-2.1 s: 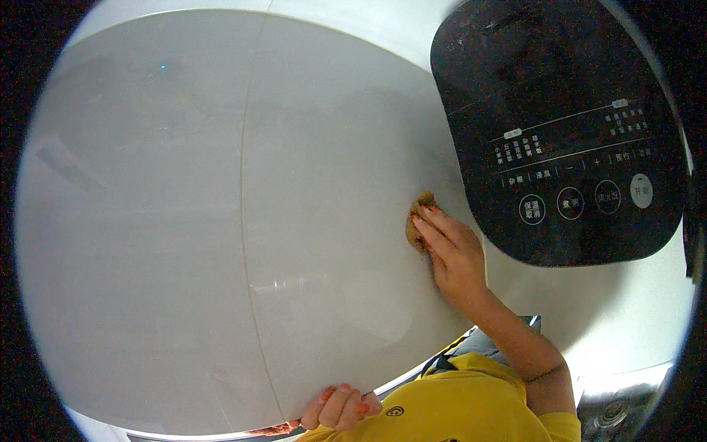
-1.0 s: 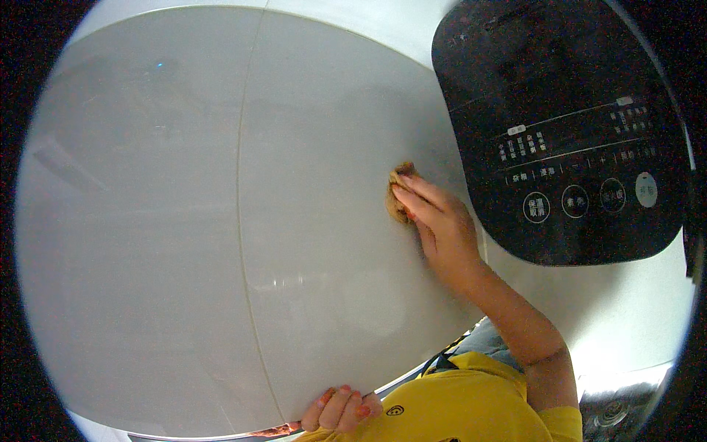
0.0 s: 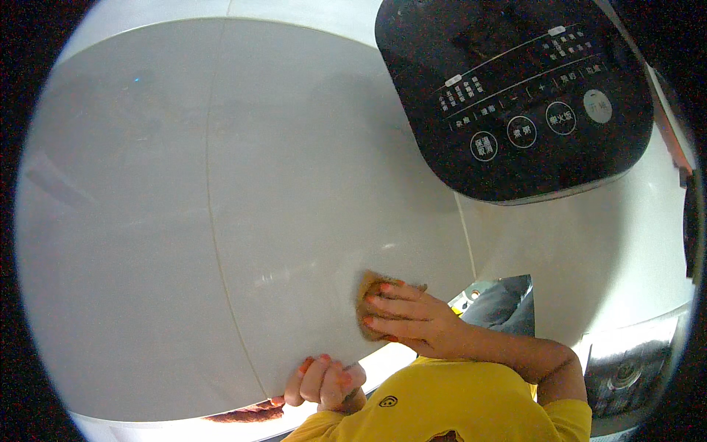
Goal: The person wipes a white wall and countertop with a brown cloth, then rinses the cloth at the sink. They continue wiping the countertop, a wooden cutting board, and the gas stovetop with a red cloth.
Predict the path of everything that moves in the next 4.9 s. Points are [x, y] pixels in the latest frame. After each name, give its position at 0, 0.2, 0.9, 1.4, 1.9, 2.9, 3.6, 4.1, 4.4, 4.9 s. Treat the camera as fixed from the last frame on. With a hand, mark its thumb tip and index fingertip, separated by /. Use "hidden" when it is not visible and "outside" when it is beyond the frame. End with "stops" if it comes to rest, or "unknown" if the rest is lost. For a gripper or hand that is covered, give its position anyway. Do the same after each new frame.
brown cloth: [378, 304] [380, 298] [441, 241] [391, 264] [420, 194] [383, 284] [415, 324] [420, 415] [421, 393] [355, 411]
left hand: [345, 378]/[335, 366] [344, 375]/[336, 365] [342, 375]/[333, 366] [344, 372]/[337, 363] [341, 377]/[333, 366] [360, 356]/[354, 350] [369, 355]/[357, 355] [430, 418]/[387, 387] [390, 379]/[372, 366] [298, 419]/[294, 357]
right hand: [391, 336]/[372, 320] [398, 321]/[377, 317] [450, 266]/[438, 247] [402, 288]/[382, 278] [429, 216]/[418, 191] [403, 309]/[383, 289] [446, 357]/[417, 278] [435, 430]/[427, 387] [466, 400]/[462, 381] [360, 406]/[370, 411]

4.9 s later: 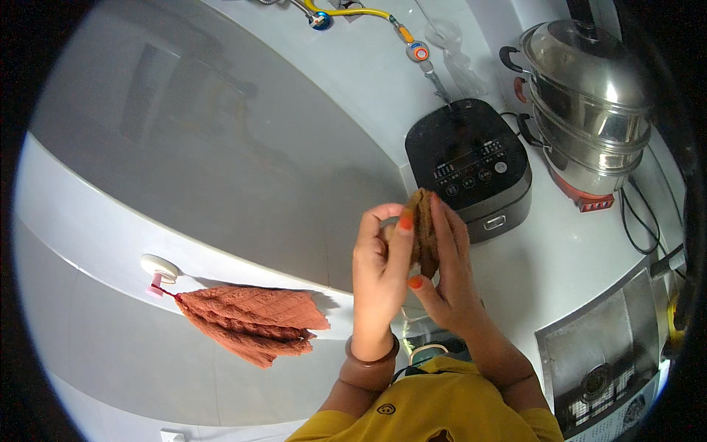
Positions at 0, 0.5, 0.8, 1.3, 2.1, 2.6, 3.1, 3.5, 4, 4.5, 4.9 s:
brown cloth: [421, 232] [365, 194] [322, 211] [293, 176] [230, 150] [281, 202] [287, 184] [299, 154] [324, 167] [317, 143] [329, 159]
left hand: [402, 220]/[396, 206] [393, 242]/[363, 188] [344, 253]/[324, 198] [337, 237]/[298, 173] [233, 204]/[214, 144] [300, 261]/[279, 212] [304, 239]/[283, 189] [313, 208]/[306, 155] [340, 214]/[335, 161] [331, 179]/[327, 144] [345, 196]/[341, 155]
right hand: [410, 265]/[436, 201] [357, 228]/[363, 179] [327, 240]/[314, 213] [311, 203]/[294, 181] [237, 184]/[219, 148] [298, 241]/[277, 218] [303, 217]/[281, 194] [308, 190]/[298, 161] [330, 195]/[326, 172] [328, 164]/[327, 144] [341, 188]/[349, 160]

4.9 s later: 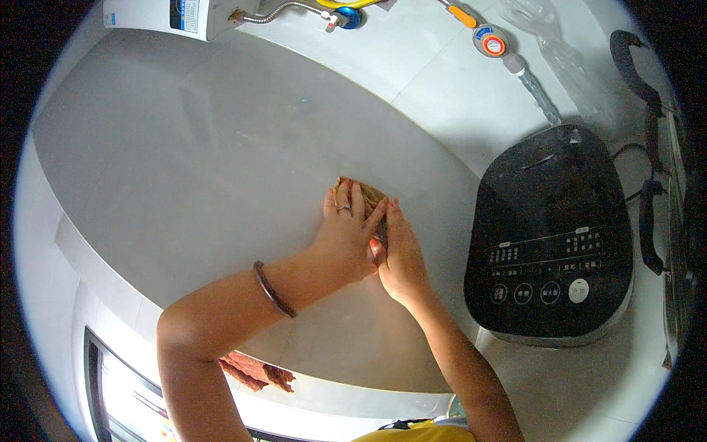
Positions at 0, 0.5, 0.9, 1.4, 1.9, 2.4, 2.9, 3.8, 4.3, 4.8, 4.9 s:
brown cloth: [366, 202] [382, 161] [393, 136] [405, 174] [393, 158] [391, 151] [389, 143] [424, 206] [403, 142] [364, 140] [368, 148]
left hand: [379, 250]/[383, 198] [402, 205]/[391, 157] [411, 169]/[404, 133] [413, 210]/[415, 176] [410, 193]/[397, 155] unknown

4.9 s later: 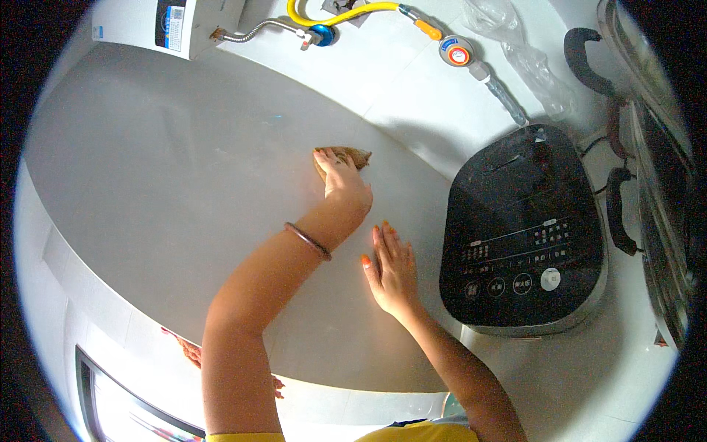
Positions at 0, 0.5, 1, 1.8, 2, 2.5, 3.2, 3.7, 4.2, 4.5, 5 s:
brown cloth: [342, 159] [353, 228] [345, 283] [361, 326] [378, 321] [421, 258] [411, 208] [383, 286] [387, 357] [452, 342] [461, 276]
left hand: [366, 187]/[345, 157] [361, 264]/[357, 229] [332, 336]/[342, 299] [363, 370]/[366, 353] [369, 375]/[368, 358] [360, 373]/[361, 361] [356, 375]/[361, 358] [351, 376]/[359, 360] [355, 370]/[361, 356] [358, 380]/[364, 367] [357, 407]/[364, 379]
right hand: [363, 261]/[379, 229] [369, 273]/[375, 237] [342, 339]/[348, 298] [357, 357]/[361, 323] [372, 344]/[382, 311] [416, 266]/[436, 244] [402, 220]/[406, 200] [381, 311]/[370, 287] [381, 381]/[367, 365] [444, 355]/[453, 336] [458, 280]/[469, 265]

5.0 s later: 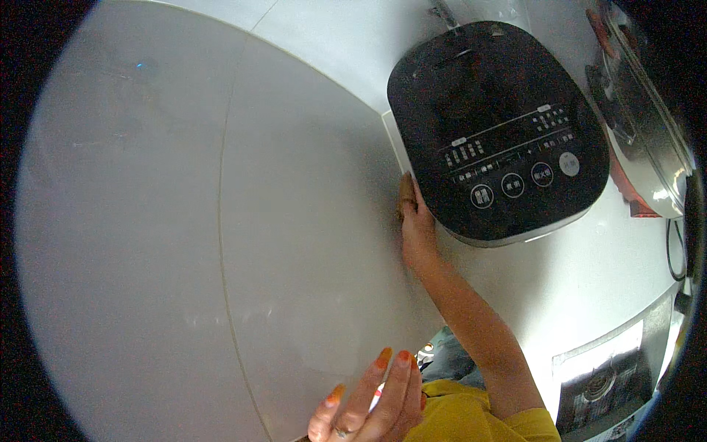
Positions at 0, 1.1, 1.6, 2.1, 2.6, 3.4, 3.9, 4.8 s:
brown cloth: [405, 197] [371, 313] [422, 346] [425, 304] [379, 339] [398, 344] [427, 327] [385, 369]
left hand: [423, 404]/[399, 367] outside/[382, 410] outside/[429, 412] [454, 434]/[450, 419] outside [394, 376]/[375, 368] [425, 347]/[416, 333] [395, 400]/[370, 388]
right hand: [405, 201]/[409, 183] [383, 337]/[361, 328] [434, 353]/[419, 351] [431, 316]/[427, 298] [389, 355]/[375, 327] [405, 362]/[387, 365] [437, 344]/[424, 337] [389, 385]/[379, 381]

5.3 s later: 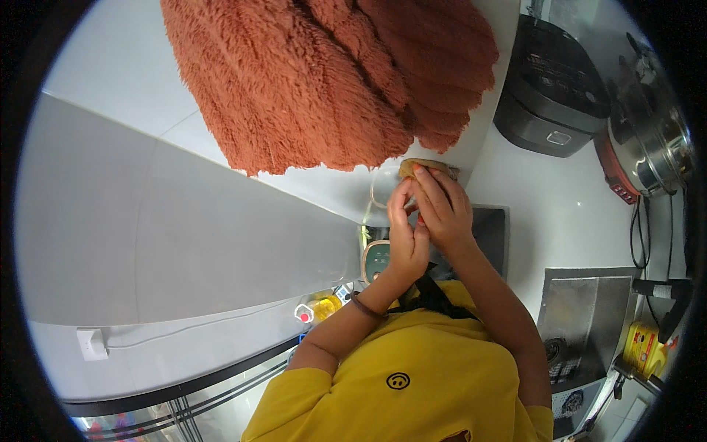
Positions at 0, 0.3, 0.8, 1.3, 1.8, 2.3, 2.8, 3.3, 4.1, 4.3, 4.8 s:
brown cloth: [425, 170] [426, 170] [421, 161] [416, 158] [394, 174] [367, 182] [393, 183] [395, 183] [349, 186] [363, 188] [361, 188]
left hand: [418, 221]/[405, 182] [424, 224]/[414, 184] [423, 216]/[409, 173] [424, 211]/[404, 170] [403, 221]/[383, 186] [376, 223]/[353, 193] [401, 229]/[379, 192] [403, 228]/[381, 191] [361, 221]/[341, 196] [373, 223]/[351, 195] [372, 223]/[349, 194]
right hand: [422, 195]/[416, 179] [426, 199]/[422, 182] [422, 191]/[420, 171] [420, 191]/[418, 170] [399, 201]/[392, 183] [369, 208]/[353, 190] [394, 207]/[379, 190] [393, 205]/[380, 191] [355, 207]/[336, 195] [367, 211]/[348, 196] [367, 212]/[345, 194]

